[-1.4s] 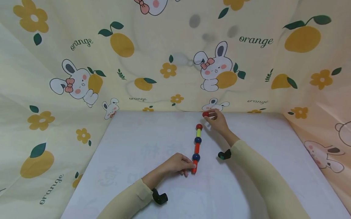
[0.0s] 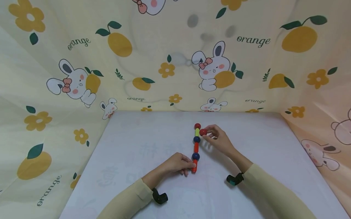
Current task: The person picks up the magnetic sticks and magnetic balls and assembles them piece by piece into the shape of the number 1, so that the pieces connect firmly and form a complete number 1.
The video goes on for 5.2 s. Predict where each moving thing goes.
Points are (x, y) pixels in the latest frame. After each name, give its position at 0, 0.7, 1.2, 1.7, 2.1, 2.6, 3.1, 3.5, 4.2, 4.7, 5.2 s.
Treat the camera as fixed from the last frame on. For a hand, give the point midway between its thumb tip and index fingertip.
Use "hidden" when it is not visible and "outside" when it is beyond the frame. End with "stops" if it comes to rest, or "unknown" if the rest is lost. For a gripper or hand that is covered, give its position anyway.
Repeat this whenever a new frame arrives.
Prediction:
red magnetic ball: (203, 133) (202, 145) (202, 155) (201, 166) (200, 171) (199, 174) (198, 176) stops
right hand: (207, 133) (206, 145) (206, 156) (205, 167) (205, 172) (204, 175) (203, 178) stops

